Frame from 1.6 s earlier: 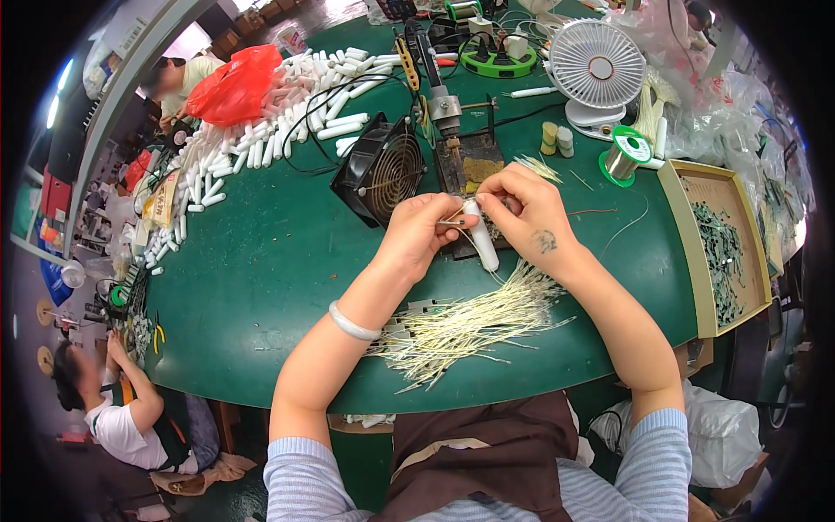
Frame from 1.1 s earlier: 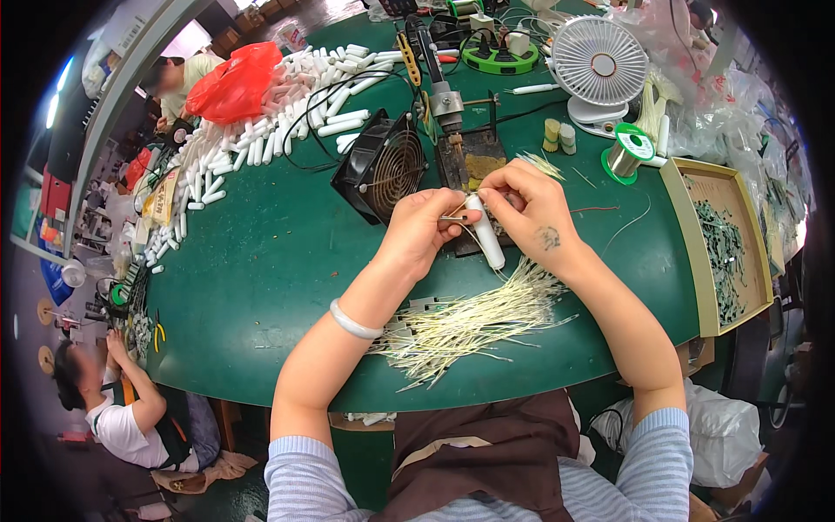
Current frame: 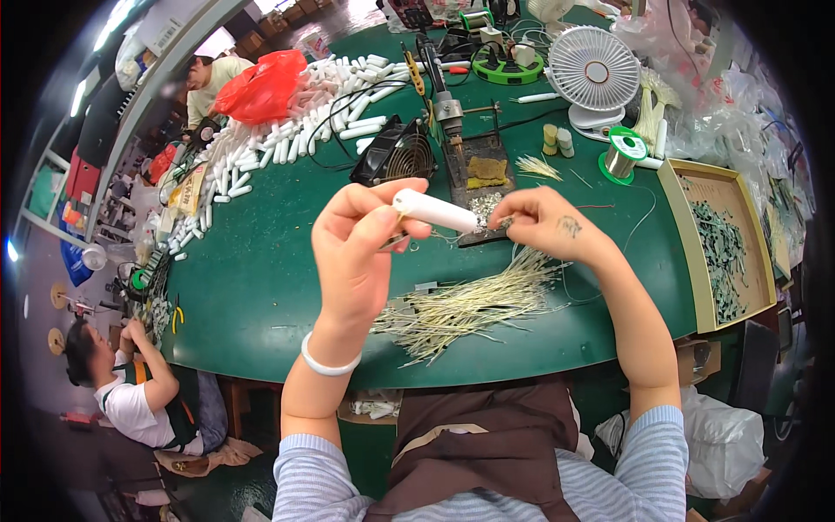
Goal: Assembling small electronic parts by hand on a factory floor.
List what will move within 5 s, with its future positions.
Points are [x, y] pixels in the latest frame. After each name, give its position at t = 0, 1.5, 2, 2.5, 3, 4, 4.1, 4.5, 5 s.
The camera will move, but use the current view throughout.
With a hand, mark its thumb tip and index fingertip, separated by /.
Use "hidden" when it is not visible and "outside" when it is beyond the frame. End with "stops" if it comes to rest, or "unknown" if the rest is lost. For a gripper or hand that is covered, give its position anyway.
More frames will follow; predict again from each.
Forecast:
bunch of white plastic tubes: [363, 127] [363, 127] [363, 127] [363, 127] [363, 127] [373, 126] [375, 127] [385, 128] [363, 90]
white plastic tube: [365, 142] [365, 142] [365, 142] [365, 142] [365, 142] [365, 142] [365, 142] [378, 128] [361, 88]
left hand: [385, 208]/[387, 217] [331, 411]/[328, 410] [335, 410]/[333, 409] [332, 418]/[330, 412] [329, 165]/[331, 157] [373, 159]/[380, 118] [374, 158]/[379, 118] [376, 140]/[372, 122] [365, 107]/[354, 88]
right hand: [517, 230]/[496, 229] [509, 256]/[497, 256] stops

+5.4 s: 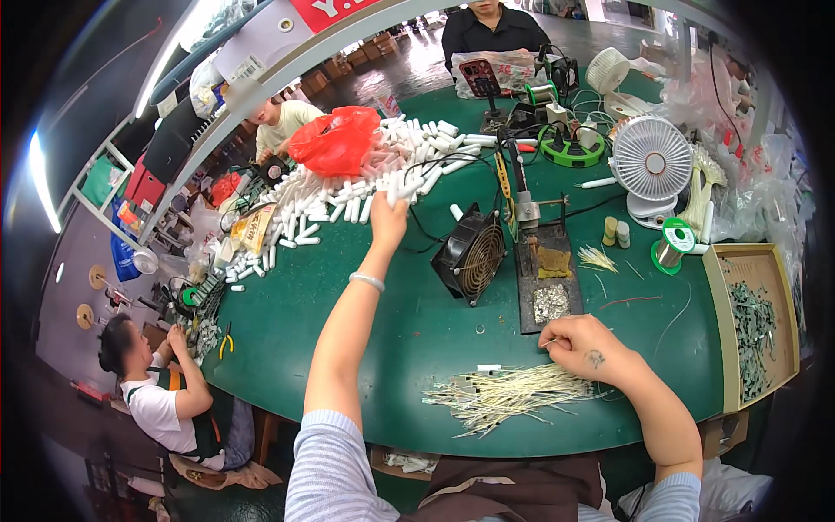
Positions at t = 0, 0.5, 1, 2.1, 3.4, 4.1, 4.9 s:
bunch of white plastic tubes: [399, 189] [414, 307] [437, 311] [434, 325] stops
white plastic tube: [410, 189] [429, 307] [441, 326] [433, 365] stops
white plastic tube: [457, 213] [457, 213] [457, 213] [459, 219] [528, 328] [535, 334] [544, 347]
strand of solder wire: [671, 324] [676, 317] [676, 317] [670, 322] [664, 332] [655, 336] [657, 332]
left hand: [400, 200]/[391, 195] [407, 320]/[404, 312] [452, 336]/[419, 319] [462, 209]/[451, 217] [526, 327]/[521, 306] [493, 368]/[493, 362] [500, 347]/[504, 345]
right hand: [556, 347]/[548, 343] [555, 349]/[548, 345] [556, 350]/[547, 346] [561, 347]/[551, 342] [536, 343]/[536, 322] [538, 345]/[537, 330] [531, 359]/[530, 341]

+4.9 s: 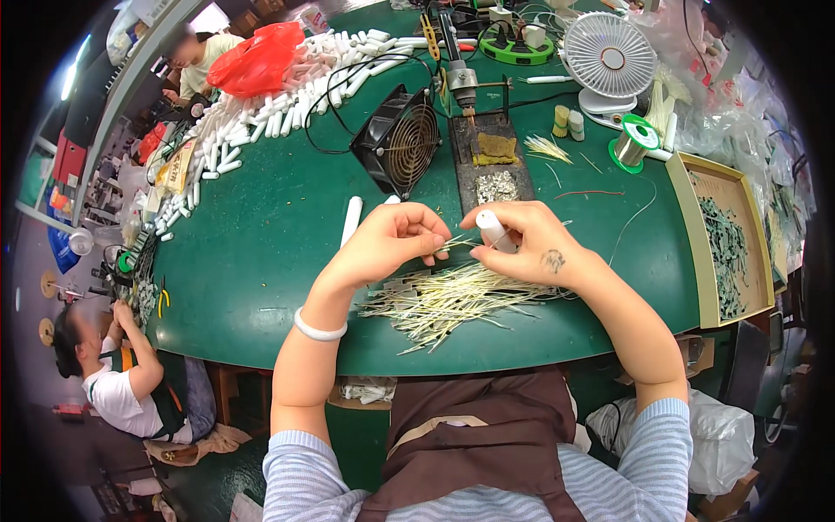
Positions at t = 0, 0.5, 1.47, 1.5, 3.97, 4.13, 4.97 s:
white plastic tube: [494, 231] [493, 221] [505, 214] [504, 212] [498, 217] [504, 221] [514, 206]
thin cream wire lead: [453, 243] [465, 231] [461, 239] [465, 243] [457, 242] [463, 245] [469, 215]
strand of solder wire: [630, 219] [629, 219] [643, 221] [637, 226] [635, 226] [641, 233] [637, 228]
left hand: [440, 240]/[444, 237] [460, 234]/[457, 230] [481, 294]/[481, 255] [491, 324]/[497, 270] [114, 426]/[105, 413] [121, 418]/[111, 404] [338, 276]/[343, 245]
right hand: [479, 250]/[476, 230] [475, 235]/[480, 228] [483, 234]/[483, 235] [484, 231]/[484, 233] [483, 233]/[485, 234] [483, 238]/[486, 238] [487, 210]/[489, 210]

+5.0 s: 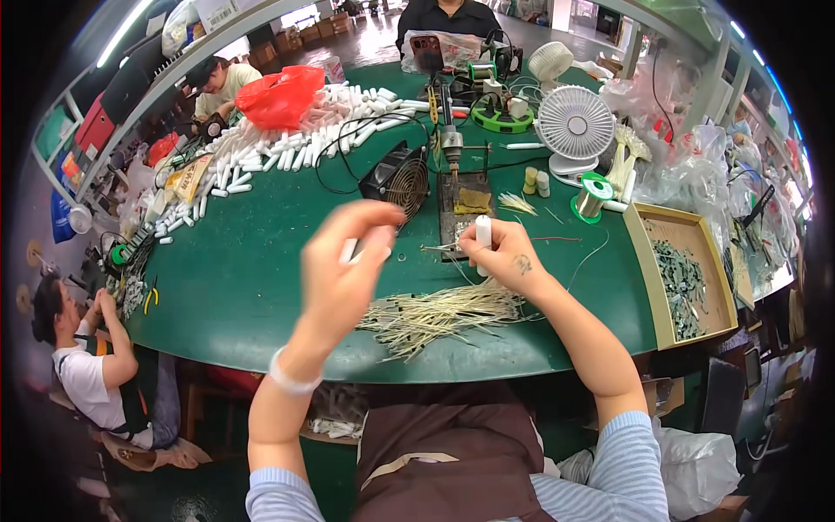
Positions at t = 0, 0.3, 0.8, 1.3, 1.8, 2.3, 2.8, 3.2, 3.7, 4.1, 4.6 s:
white plastic tube: [483, 243] [485, 240] [481, 242] [475, 246] [468, 251] [469, 253] [465, 250] stops
thin cream wire lead: [446, 248] [459, 260] [453, 266] [451, 268] [450, 256] [450, 252] [449, 248] stops
left hand: [346, 261]/[354, 240] [453, 245]/[454, 241] [452, 248]/[453, 249] [446, 246]/[447, 248] [451, 226]/[451, 232] [453, 225]/[451, 228] [448, 221]/[450, 222] [449, 216]/[450, 219] [449, 213]/[450, 216] [450, 213]/[451, 215] [448, 218]/[448, 223]
right hand: [461, 244]/[463, 246] [466, 240]/[468, 242] [463, 239]/[466, 243] [469, 248]/[472, 240] [463, 253]/[470, 238] [467, 246]/[479, 230] [470, 218]/[476, 221] [470, 216]/[475, 218] [469, 213]/[475, 217] [468, 213]/[474, 215] [476, 220]/[482, 221]

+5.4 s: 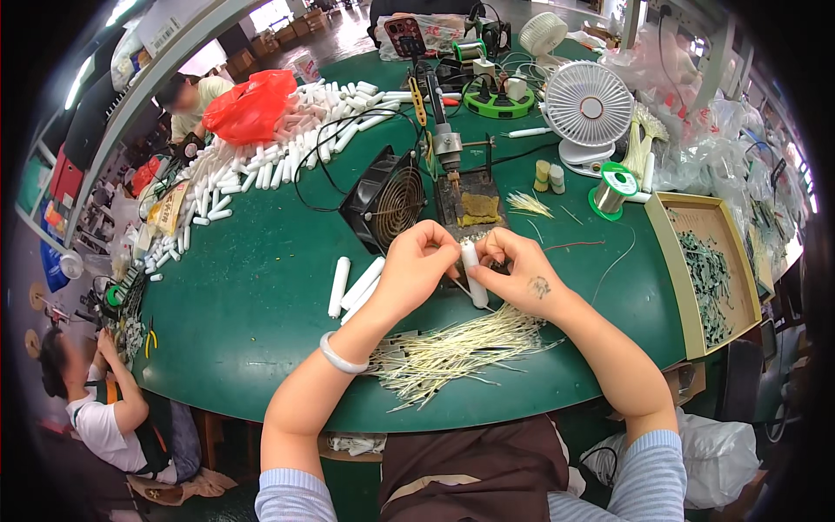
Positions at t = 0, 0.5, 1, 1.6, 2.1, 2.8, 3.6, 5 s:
thin cream wire lead: [457, 283] [458, 278] [455, 273] [449, 268] [448, 260] [446, 256] [447, 260] hidden
left hand: [456, 246]/[453, 250] [450, 242]/[453, 238] [450, 242]/[455, 245] [452, 239]/[456, 245] [451, 232]/[458, 237] [452, 226]/[454, 232] [454, 232]/[458, 237] [309, 420]/[299, 414]
right hand: [476, 272]/[503, 261] [476, 270]/[498, 262] [481, 265]/[506, 259] [475, 263]/[496, 259] [481, 231]/[486, 228] [477, 229]/[482, 226] [492, 220]/[496, 220] [492, 262]/[489, 259]

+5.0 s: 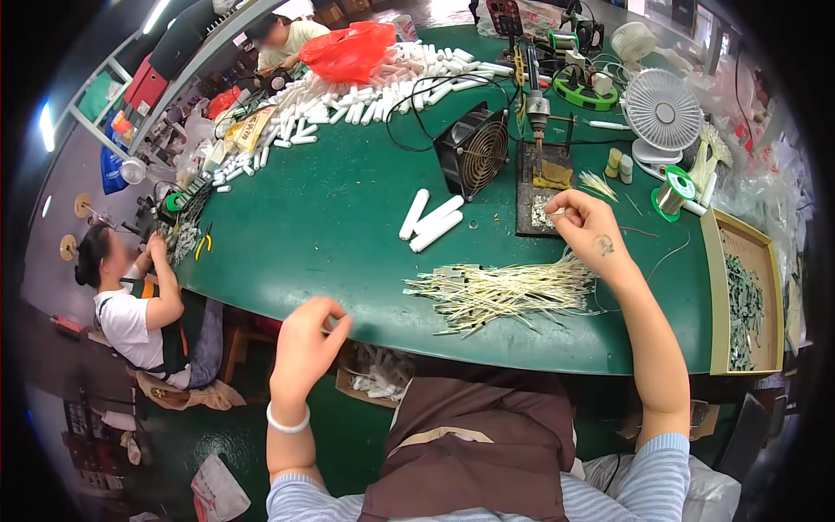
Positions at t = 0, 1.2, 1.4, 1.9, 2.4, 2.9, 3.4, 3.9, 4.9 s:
white plastic tube: [437, 231] [524, 228] [522, 232] [522, 227] [517, 239] [522, 236] [537, 238] [545, 230] [535, 238]
thin cream wire lead: hidden hidden hidden hidden [470, 271] [496, 250] [512, 246] [521, 247] [524, 239]
strand of solder wire: [663, 260] [649, 257] [646, 256] [646, 255] [651, 257] [649, 256] [650, 254] [656, 256] [664, 254]
left hand: [352, 325]/[344, 317] [519, 201]/[519, 187] [515, 205]/[515, 190] [485, 210]/[488, 199] [453, 271]/[454, 266] [475, 249]/[472, 244] [506, 246]/[504, 239] [516, 238]/[516, 238] [524, 201]/[521, 206]
right hand: [556, 219]/[553, 216] [527, 221]/[515, 218] [525, 226]/[514, 222] [528, 233]/[523, 225] [522, 248]/[521, 238] [527, 245]/[527, 234] [517, 243]/[522, 241] [532, 232]/[535, 231] [543, 229]/[547, 215]

